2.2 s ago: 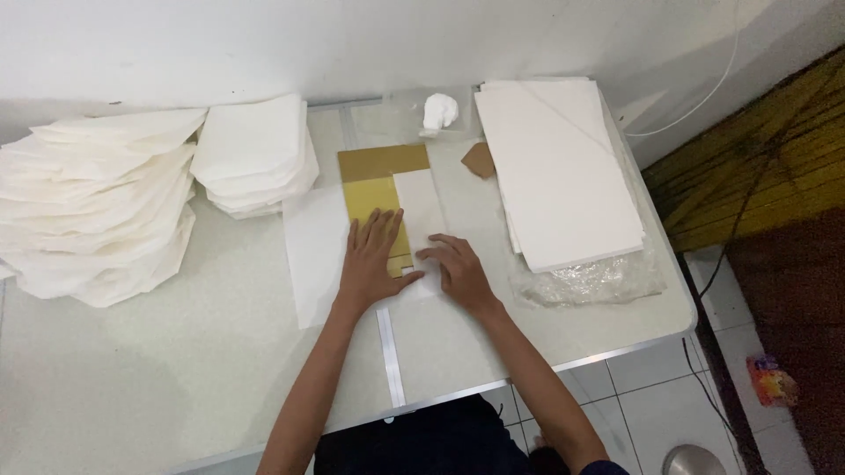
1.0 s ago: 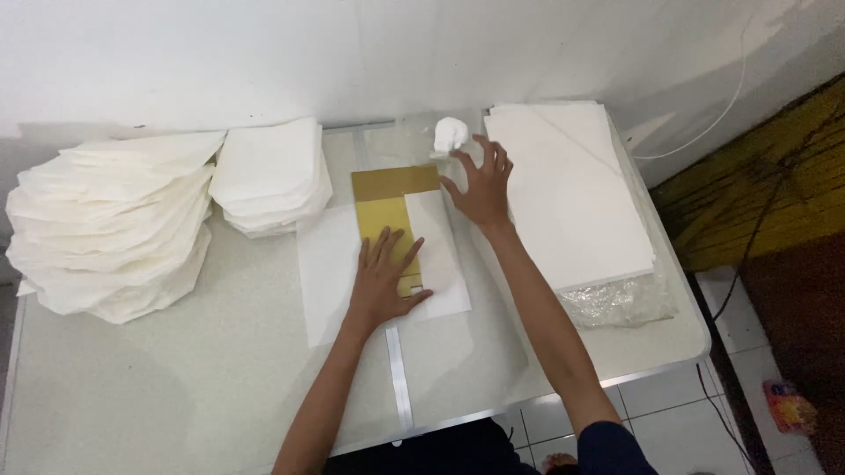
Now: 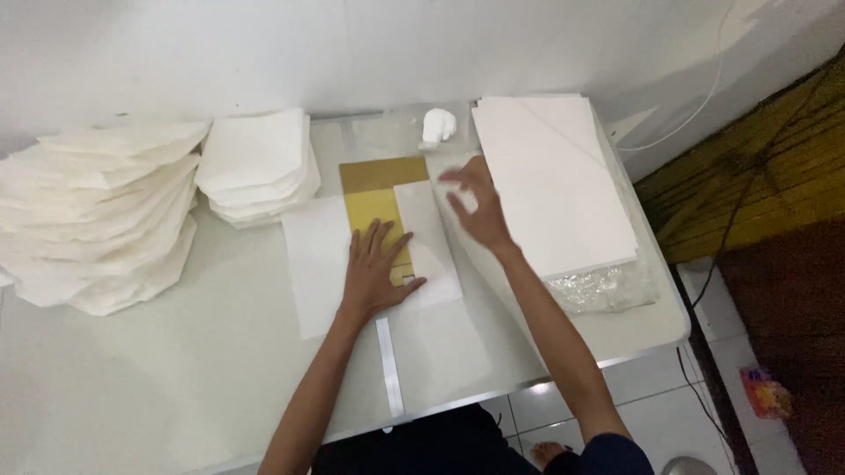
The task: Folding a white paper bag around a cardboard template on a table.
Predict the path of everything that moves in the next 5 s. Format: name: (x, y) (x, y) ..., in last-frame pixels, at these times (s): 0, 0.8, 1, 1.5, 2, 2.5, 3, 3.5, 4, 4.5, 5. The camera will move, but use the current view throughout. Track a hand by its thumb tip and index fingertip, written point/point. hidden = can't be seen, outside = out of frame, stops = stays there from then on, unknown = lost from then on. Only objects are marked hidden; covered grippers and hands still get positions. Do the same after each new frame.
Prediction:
left hand: (425, 282)/(413, 233) (413, 264)/(406, 221) stops
right hand: (448, 191)/(441, 174) (435, 277)/(422, 281) (444, 272)/(425, 279) (444, 290)/(421, 295) (440, 281)/(423, 294) (449, 282)/(424, 289) (451, 275)/(426, 287) (438, 289)/(423, 312) (445, 281)/(421, 293) (442, 289)/(427, 294) (443, 288)/(423, 306)

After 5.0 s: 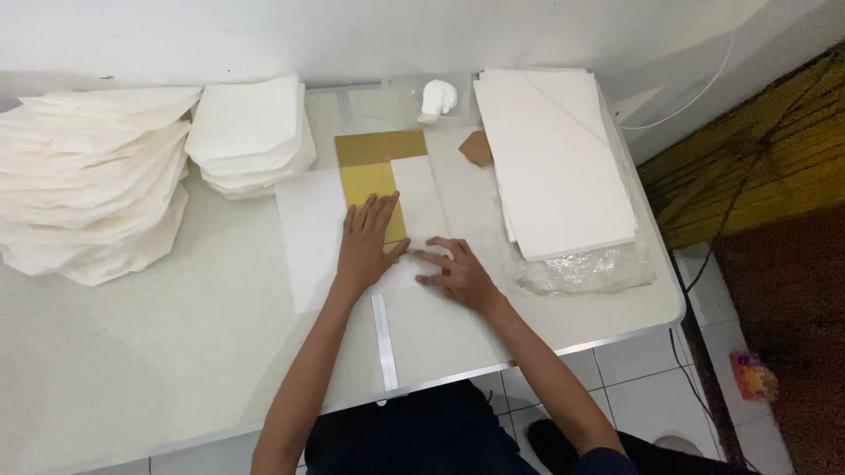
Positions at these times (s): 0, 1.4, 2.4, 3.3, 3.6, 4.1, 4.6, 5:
white paper sheet (bag): (316, 237) (342, 240) (412, 233) stops
left hand: (410, 239)/(397, 194) (312, 230)/(268, 202) (379, 196)/(372, 199) (394, 202)/(393, 175) (395, 203)/(394, 174) (402, 205)/(396, 175) stops
right hand: (438, 262)/(418, 280) (438, 213)/(428, 184) (435, 215)/(426, 186) (413, 228)/(414, 189) stops

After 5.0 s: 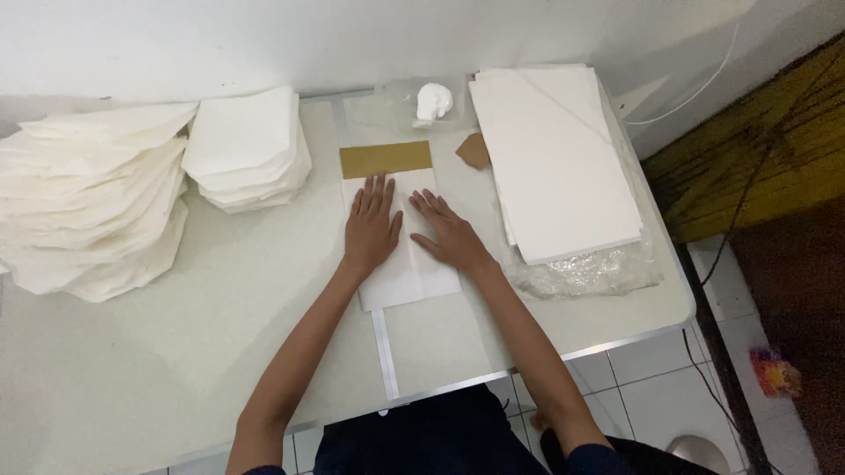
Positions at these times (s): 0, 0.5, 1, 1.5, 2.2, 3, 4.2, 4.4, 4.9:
left hand: (401, 212)/(393, 180) (401, 210)/(393, 180) (403, 247)/(395, 214) (409, 251)/(400, 215) (405, 238)/(391, 199) (411, 252)/(403, 216) (408, 237)/(402, 212) (394, 203)/(390, 181) (395, 205)/(390, 177)
right hand: (412, 236)/(412, 196) (409, 235)/(410, 197) (413, 239)/(413, 203) (410, 244)/(410, 206) (425, 236)/(412, 208) (425, 237)/(414, 206) (424, 236)/(415, 204) (425, 236)/(418, 203) (424, 237)/(431, 191)

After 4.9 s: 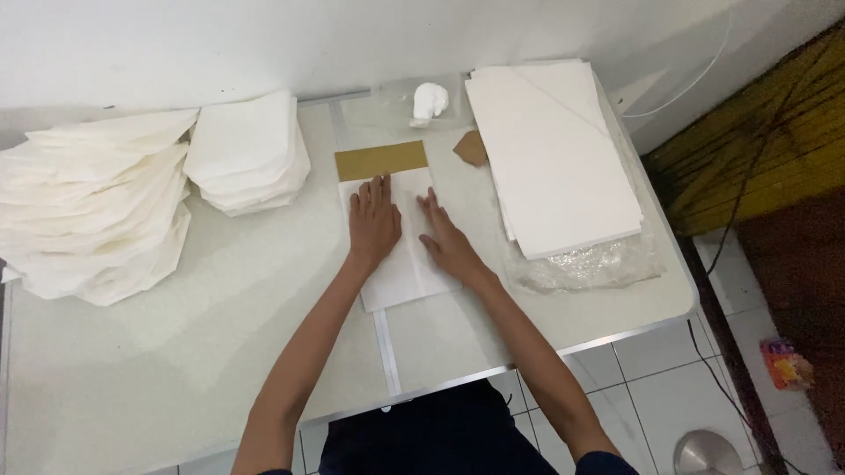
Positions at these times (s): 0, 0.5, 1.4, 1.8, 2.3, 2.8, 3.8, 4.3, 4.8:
white paper sheet (bag): (407, 240) (405, 240) (395, 238) (396, 242) (392, 231) (395, 230) (405, 236) (402, 242) (394, 235)
yellow-brown cardboard template: (382, 161) (382, 161) (382, 161) (374, 160) (374, 139) (385, 141) (387, 150) (377, 161) (377, 156)
left hand: (393, 205)/(388, 178) (394, 205)/(392, 171) (339, 200)/(318, 187) (368, 222)/(343, 215) (351, 222)/(316, 206) (352, 221)/(323, 196) (379, 242)/(324, 207) (357, 235)/(318, 204) (351, 230)/(319, 194)
right hand: (423, 235)/(428, 190) (402, 237)/(431, 175) (442, 220)/(466, 184) (433, 226)/(455, 191) (448, 204)/(449, 180) (436, 219)/(462, 179) (448, 203)/(469, 177) (438, 208)/(463, 175) (429, 242)/(454, 178)

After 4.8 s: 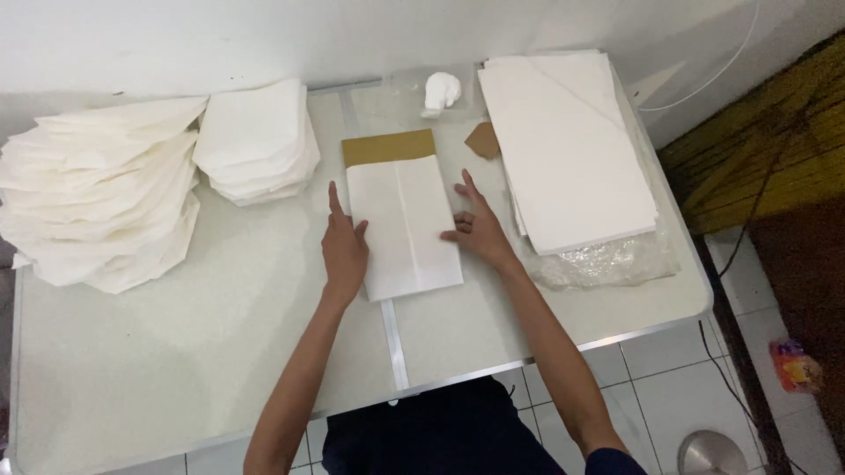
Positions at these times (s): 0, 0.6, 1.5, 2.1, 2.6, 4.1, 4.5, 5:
left hand: (361, 223)/(329, 186) (369, 254)/(364, 204) (403, 292)/(397, 243) (393, 256)/(375, 249) (387, 262)/(350, 255) (412, 299)/(381, 254) (397, 290)/(382, 255) (392, 262)/(385, 250)
right hand: (439, 237)/(467, 172) (449, 241)/(458, 187) (433, 275)/(401, 229) (439, 278)/(404, 223) (439, 280)/(422, 209) (451, 273)/(465, 204) (448, 279)/(418, 231) (446, 256)/(410, 196)

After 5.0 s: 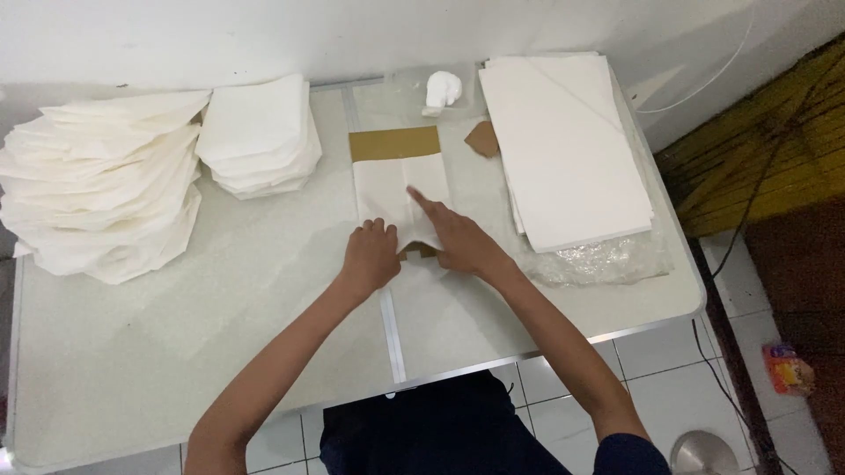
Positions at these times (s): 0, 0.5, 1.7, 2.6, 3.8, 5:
left hand: (390, 257)/(384, 245) (383, 248)/(383, 236) (429, 216)/(423, 207) (434, 223)/(426, 214) (406, 192)/(406, 194) (390, 220)/(386, 221)
right hand: (444, 250)/(410, 191) (426, 235)/(421, 166) (437, 242)/(446, 178) (435, 236)/(450, 180) (443, 235)/(451, 184) (422, 226)/(435, 179)

